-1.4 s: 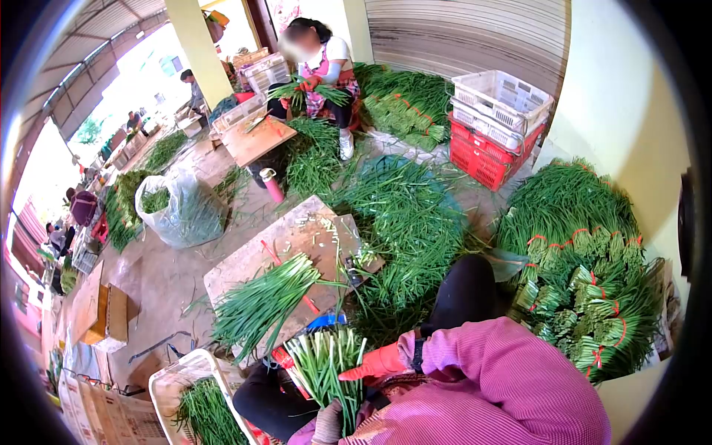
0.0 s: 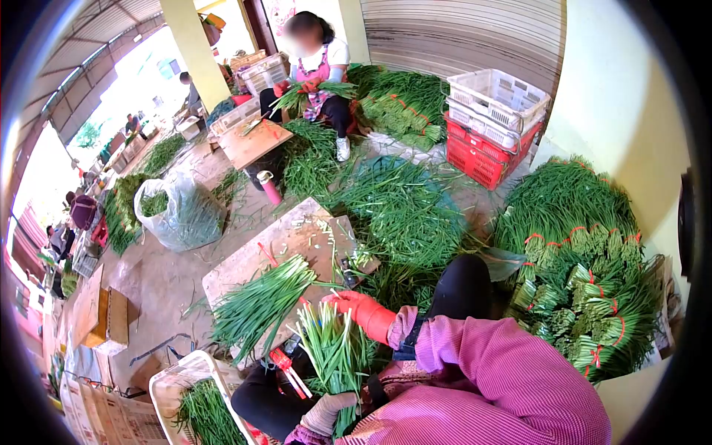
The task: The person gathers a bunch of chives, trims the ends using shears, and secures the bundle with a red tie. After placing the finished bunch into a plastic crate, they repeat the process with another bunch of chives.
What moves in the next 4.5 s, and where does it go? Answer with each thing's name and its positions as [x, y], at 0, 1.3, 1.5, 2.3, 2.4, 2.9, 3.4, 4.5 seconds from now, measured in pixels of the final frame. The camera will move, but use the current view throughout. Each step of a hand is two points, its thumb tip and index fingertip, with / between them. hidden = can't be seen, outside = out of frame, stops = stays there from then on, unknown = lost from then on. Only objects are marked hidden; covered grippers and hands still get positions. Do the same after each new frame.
left hand: [352, 396]/[361, 382] [332, 398]/[340, 402] [334, 397]/[340, 401] [344, 400]/[352, 391] [346, 400]/[353, 387] [358, 406]/[360, 380] [360, 400]/[359, 382] [335, 400]/[343, 395]
right hand: [331, 298]/[326, 297] [388, 244]/[386, 261] [369, 274]/[366, 277] [372, 269]/[365, 263] [361, 310]/[351, 301] [359, 315]/[365, 319] [348, 327]/[359, 334] [366, 270]/[368, 281]

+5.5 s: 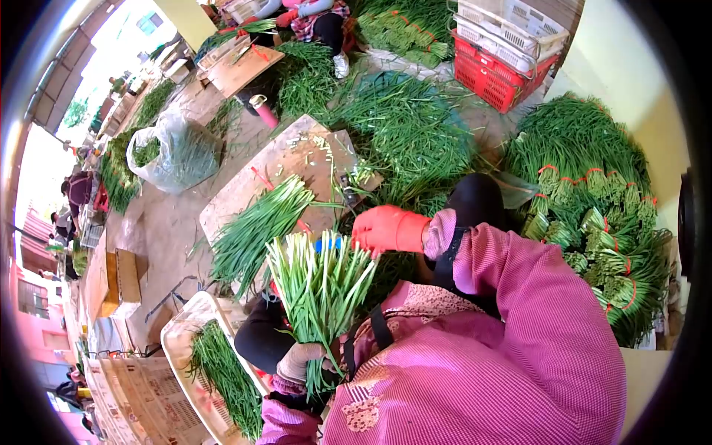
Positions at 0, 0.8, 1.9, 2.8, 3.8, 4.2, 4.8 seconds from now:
bunch of chives: [319, 296] [323, 293] [336, 314] [354, 302] stops
left hand: [319, 348]/[338, 338] [340, 335]/[298, 311] [312, 325]/[322, 296] [367, 325]/[371, 304] [351, 318]/[362, 300] [349, 320]/[360, 306] [348, 322]/[358, 313]
right hand: [357, 239]/[359, 240] [337, 279]/[311, 299] [353, 291]/[333, 305] [363, 255]/[365, 246] [349, 223]/[348, 212] [377, 268]/[383, 260] [384, 262]/[391, 261]

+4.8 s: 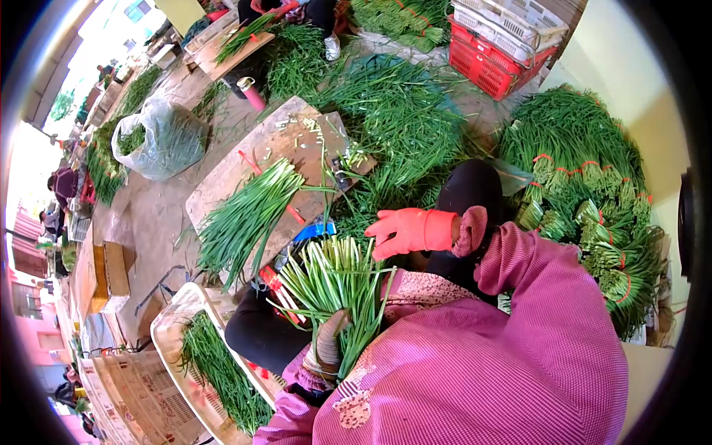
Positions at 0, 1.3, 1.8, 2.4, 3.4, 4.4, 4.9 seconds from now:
bunch of chives: [345, 291] [351, 294] [355, 294] [356, 292] [360, 293] [349, 296] [353, 295]
left hand: [342, 312]/[352, 302] [354, 308]/[363, 290] [351, 305]/[364, 292] [362, 309]/[369, 288] [359, 310]/[375, 289] [340, 308]/[362, 297] [343, 315]/[367, 290]
right hand: [380, 250]/[387, 248] [337, 259]/[327, 237] [338, 247]/[325, 236] [341, 210]/[343, 201] [339, 254]/[342, 252] [383, 250]/[399, 251] [379, 238]/[382, 245]

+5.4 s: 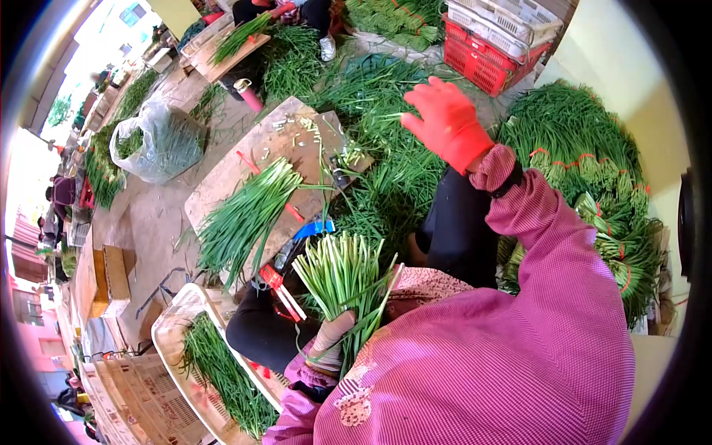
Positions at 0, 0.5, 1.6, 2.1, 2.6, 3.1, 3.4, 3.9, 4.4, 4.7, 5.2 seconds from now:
bunch of chives: [348, 291] [342, 292] [344, 286] [363, 173] [336, 241] [332, 251] [335, 248] [343, 252] [333, 253] [324, 240] [303, 229]
left hand: [352, 314]/[362, 290] [336, 311]/[357, 299] [341, 289]/[311, 268] [303, 303]/[271, 270] [355, 239]/[327, 222] [348, 256]/[351, 235] [344, 267]/[358, 230] [330, 259]/[361, 229] [314, 254]/[341, 231] [298, 229]/[316, 210] [253, 208]/[264, 199]
right hand: [402, 118]/[411, 112] [391, 284]/[409, 277] [308, 270]/[300, 236] [323, 122]/[315, 106] [301, 231]/[303, 207] [310, 163]/[301, 181] [315, 171]/[308, 180] [283, 198]/[277, 208] [322, 216]/[327, 217] [300, 200]/[296, 189] [299, 222]/[287, 195]

